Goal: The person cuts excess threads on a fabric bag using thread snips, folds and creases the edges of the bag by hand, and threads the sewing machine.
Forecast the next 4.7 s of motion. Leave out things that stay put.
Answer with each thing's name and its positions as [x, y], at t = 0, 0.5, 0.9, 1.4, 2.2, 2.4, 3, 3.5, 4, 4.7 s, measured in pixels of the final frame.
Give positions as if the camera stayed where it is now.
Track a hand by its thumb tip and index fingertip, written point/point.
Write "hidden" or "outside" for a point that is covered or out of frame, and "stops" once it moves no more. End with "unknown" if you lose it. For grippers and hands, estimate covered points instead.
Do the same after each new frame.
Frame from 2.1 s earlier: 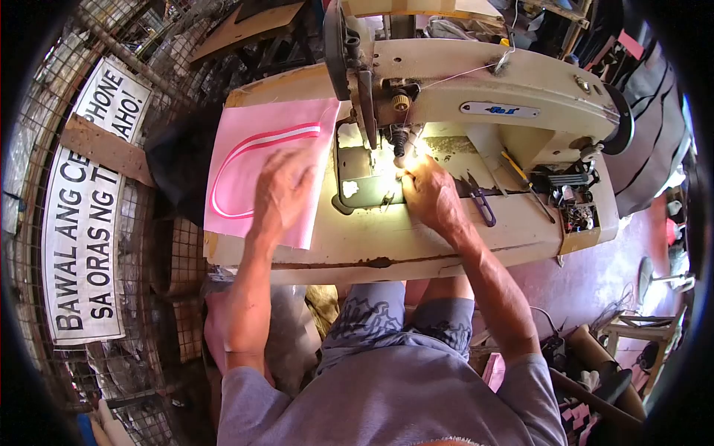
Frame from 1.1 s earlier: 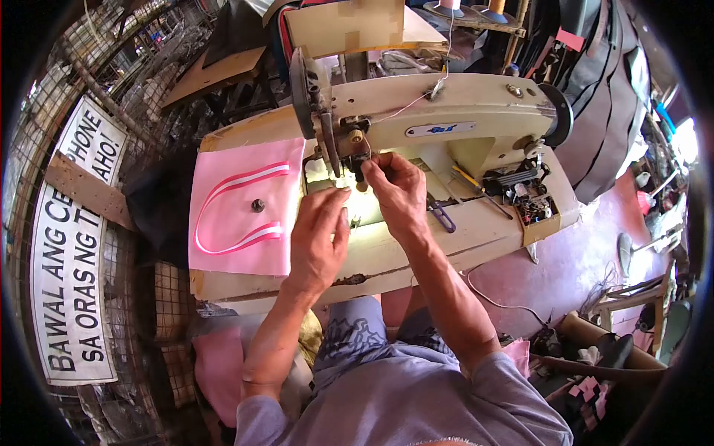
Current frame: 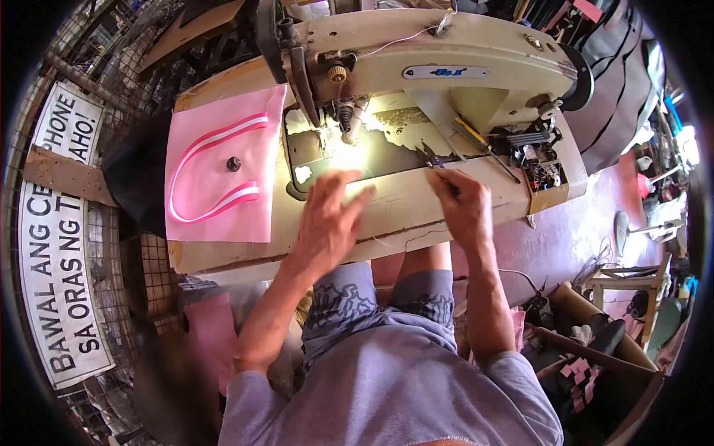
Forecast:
pale pink sewing thread: [407, 240] [382, 145] [368, 200] [353, 183] [368, 191] [359, 178] [369, 184] [360, 154] stops
small metal bobbin: hidden hidden [255, 244] [320, 235] [346, 174] [346, 168] [351, 168] [349, 154] stops
left hand: [358, 210]/[371, 193] [271, 203]/[267, 189] [251, 249]/[252, 218] [325, 234]/[334, 230] [371, 166]/[372, 172] [365, 159]/[370, 169] [361, 163]/[358, 169] [348, 152]/[350, 149] [348, 159]/[354, 154] [351, 161]/[355, 153]
right hand: [433, 176]/[433, 172] [402, 162]/[403, 155] [408, 160]/[409, 156] [379, 174]/[380, 173] [378, 171]/[384, 150] [372, 177]/[372, 152] [379, 169]/[381, 156] [369, 158]/[372, 152] [366, 162]/[368, 159] [366, 162]/[369, 158]

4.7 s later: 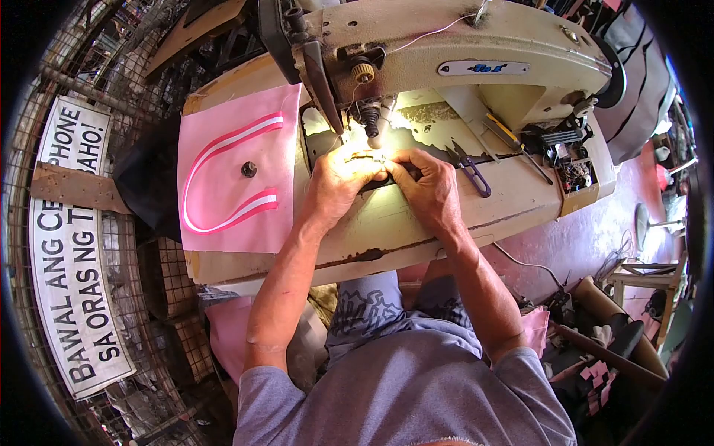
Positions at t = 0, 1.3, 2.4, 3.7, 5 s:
pale pink sewing thread: [385, 158] [372, 218] [386, 272] hidden [410, 214]
small metal bobbin: [377, 159] [359, 240] [349, 323] [351, 312] [374, 255]
left hand: [377, 166]/[381, 156] [358, 248]/[362, 229] [349, 338]/[351, 319] [349, 319]/[352, 297] [370, 272]/[384, 240]
right hand: [394, 167]/[396, 161] [393, 221]/[386, 216] [392, 328]/[361, 316] [405, 371]/[376, 372] [413, 268]/[395, 255]

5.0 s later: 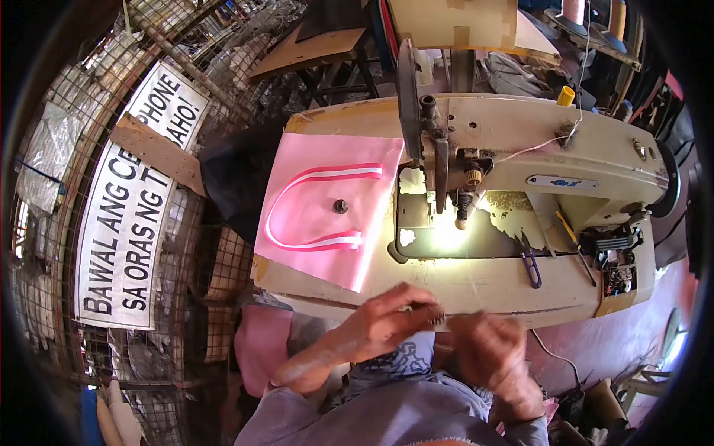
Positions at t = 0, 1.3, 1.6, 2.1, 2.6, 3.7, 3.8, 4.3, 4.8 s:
pale pink sewing thread: [473, 292] [450, 354] [469, 348] [498, 336] [478, 349] [482, 349] [492, 346] [503, 332] [485, 348]
small metal bobbin: [435, 317] [435, 352] [459, 350] [460, 337] [467, 361] [464, 344] [469, 362] [466, 344] [472, 363]
left hand: [426, 328]/[447, 307] [421, 359]/[441, 347] [442, 366]/[460, 353] [453, 343]/[470, 330] [458, 366]/[474, 353] [457, 349]/[472, 338] [457, 365]/[478, 354] [458, 355]/[475, 340] [461, 370]/[480, 359]
right hand: [461, 335]/[453, 321] [475, 362]/[478, 352] [490, 374]/[499, 361] [463, 401]/[473, 393] [484, 372]/[490, 358] [488, 383]/[498, 374] [502, 360]/[511, 349] [468, 387]/[476, 379] [492, 362]/[501, 354]

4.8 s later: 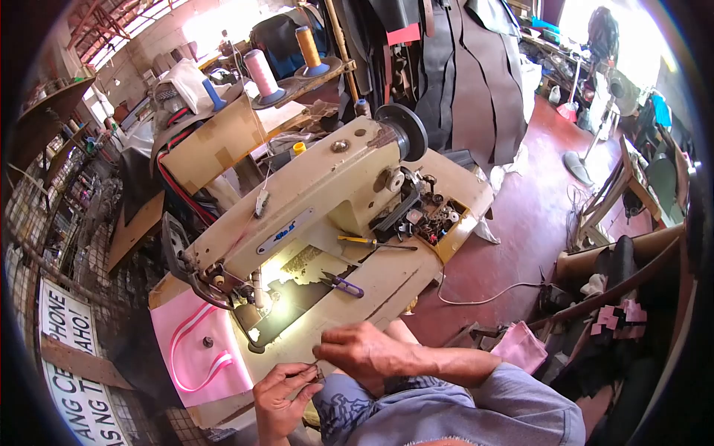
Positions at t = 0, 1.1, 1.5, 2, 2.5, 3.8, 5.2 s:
pale pink sewing thread: [316, 361] [310, 364] [318, 357] [318, 319] [319, 293] hidden [430, 205]
small metal bobbin: [318, 376] [304, 368] [319, 371] [393, 304] [427, 168] hidden hidden
left hand: [321, 385]/[316, 369] [304, 372]/[296, 359] [320, 379]/[316, 365] [388, 312]/[390, 290] [398, 297]/[407, 282] [427, 298]/[436, 275] [251, 309]/[244, 314]
right hand: [333, 366]/[329, 357] [328, 383]/[317, 374] [328, 354]/[318, 346] [402, 296]/[380, 310] [425, 159]/[428, 161] [471, 177]/[467, 167] [471, 183]/[469, 187]

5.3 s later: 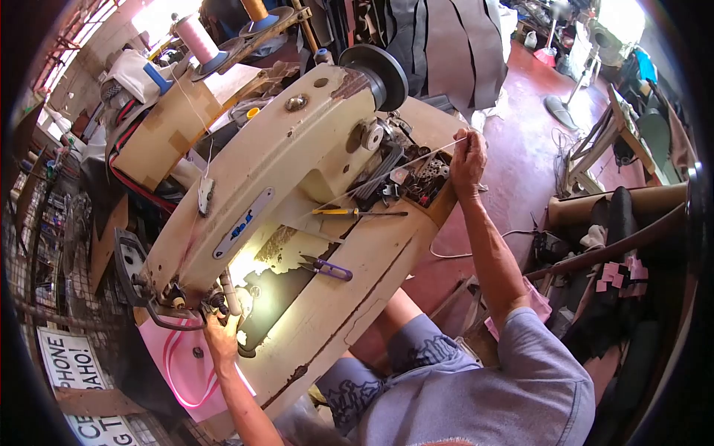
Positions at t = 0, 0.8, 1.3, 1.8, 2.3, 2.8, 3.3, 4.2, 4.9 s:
pale pink sewing thread: [407, 164] [395, 169] [362, 189] [358, 174] stops
left hand: [233, 310]/[227, 317] [235, 310]/[228, 318] [239, 312]/[234, 310] [239, 311]/[233, 308] [237, 311]/[232, 306] [240, 311]/[231, 302] [239, 310]/[232, 306] [239, 311]/[230, 301] [239, 311]/[232, 308]
right hand: [461, 133]/[459, 137] [457, 132]/[459, 140] [457, 149]/[467, 129] [466, 130]/[465, 125] stops

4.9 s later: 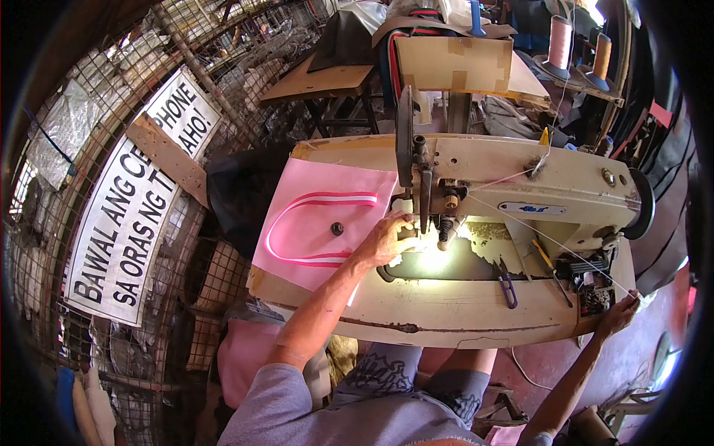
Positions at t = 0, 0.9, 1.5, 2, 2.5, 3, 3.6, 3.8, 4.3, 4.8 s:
pale pink sewing thread: [558, 244] [558, 245] [558, 245] [558, 245] [559, 245] [559, 244] [558, 244] [558, 244] [558, 244] [559, 260]

